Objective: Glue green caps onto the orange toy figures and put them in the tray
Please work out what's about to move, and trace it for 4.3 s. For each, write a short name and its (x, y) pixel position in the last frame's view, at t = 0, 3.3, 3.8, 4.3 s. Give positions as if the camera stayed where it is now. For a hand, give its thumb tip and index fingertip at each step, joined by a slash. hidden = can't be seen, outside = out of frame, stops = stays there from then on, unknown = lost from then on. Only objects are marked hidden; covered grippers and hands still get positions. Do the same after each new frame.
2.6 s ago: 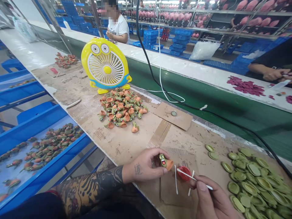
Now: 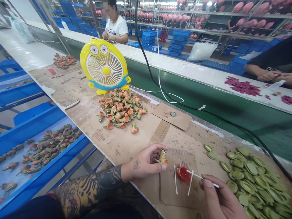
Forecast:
orange and green toy figure: (163, 159) (173, 200) outside (168, 188)
white cotton swab: (202, 178) (191, 188) stops
green oval cap: hidden hidden outside (179, 189)
left hand: (168, 169)/(167, 151) (178, 218)/(185, 202) outside (177, 208)/(168, 185)

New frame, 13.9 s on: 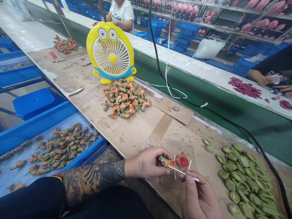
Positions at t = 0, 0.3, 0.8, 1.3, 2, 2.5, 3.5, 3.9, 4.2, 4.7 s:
white cotton swab: (184, 173) (183, 173) (187, 175) (196, 168) (196, 174) (189, 173) (192, 167) (191, 167) (198, 175) (186, 169)
orange and green toy figure: (167, 162) (167, 162) (168, 164) (166, 160) (168, 160) (168, 161) (169, 156) (168, 158) stops
left hand: (172, 176)/(172, 161) (171, 176)/(172, 161) (174, 178)/(174, 163) (171, 172)/(169, 158) (173, 175)/(171, 159) (174, 176)/(172, 160) (170, 157)/(170, 150) (173, 165)/(174, 152) (173, 171)/(172, 145) (174, 168)/(176, 150)
right hand: (187, 176)/(185, 175) (186, 176)/(184, 175) (190, 178)/(187, 177) (198, 170)/(196, 171) (201, 176)/(197, 176) (193, 174)/(189, 175) (193, 167)/(191, 167) (192, 167)/(190, 167) (202, 174)/(199, 175) (190, 171)/(187, 169)

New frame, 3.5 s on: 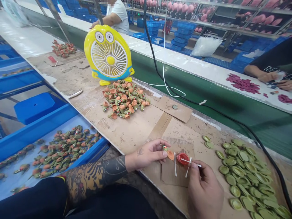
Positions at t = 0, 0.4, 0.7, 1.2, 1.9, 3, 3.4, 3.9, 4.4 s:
white cotton swab: (191, 162) (190, 163) (195, 169) (184, 164) (184, 164) (205, 183) (202, 187) (198, 183) (193, 182)
left hand: (170, 154)/(170, 148) (173, 162)/(174, 149) (173, 168)/(171, 143) (173, 164)/(175, 147) (173, 159)/(176, 153) (173, 162)/(175, 152) (175, 165)/(176, 152) (176, 168)/(176, 152) (175, 165)/(175, 152)
right hand: (193, 163)/(191, 164) (192, 163)/(191, 163) (201, 170)/(198, 171) (190, 167)/(187, 166) (188, 167)/(186, 165) (206, 188)/(207, 188) (202, 194)/(201, 196) (197, 194)/(197, 196) (235, 202)/(237, 198)

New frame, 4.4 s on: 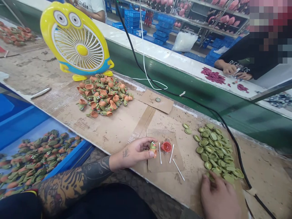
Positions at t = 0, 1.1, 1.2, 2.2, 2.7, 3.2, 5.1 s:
orange and green toy figure: (153, 148) (158, 166) (156, 166) (155, 177) (153, 187) (149, 187) hidden
green oval cap: hidden (176, 177) (174, 177) (160, 180) (159, 191) (154, 189) hidden
left hand: (157, 155)/(158, 142) (160, 188)/(161, 160) (159, 180)/(160, 163) (160, 200)/(160, 179) (160, 207)/(160, 192) (156, 212)/(153, 188) unknown
right hand: (208, 175)/(210, 172) (175, 183)/(177, 170) (172, 182)/(176, 170) (158, 189)/(162, 174) unknown

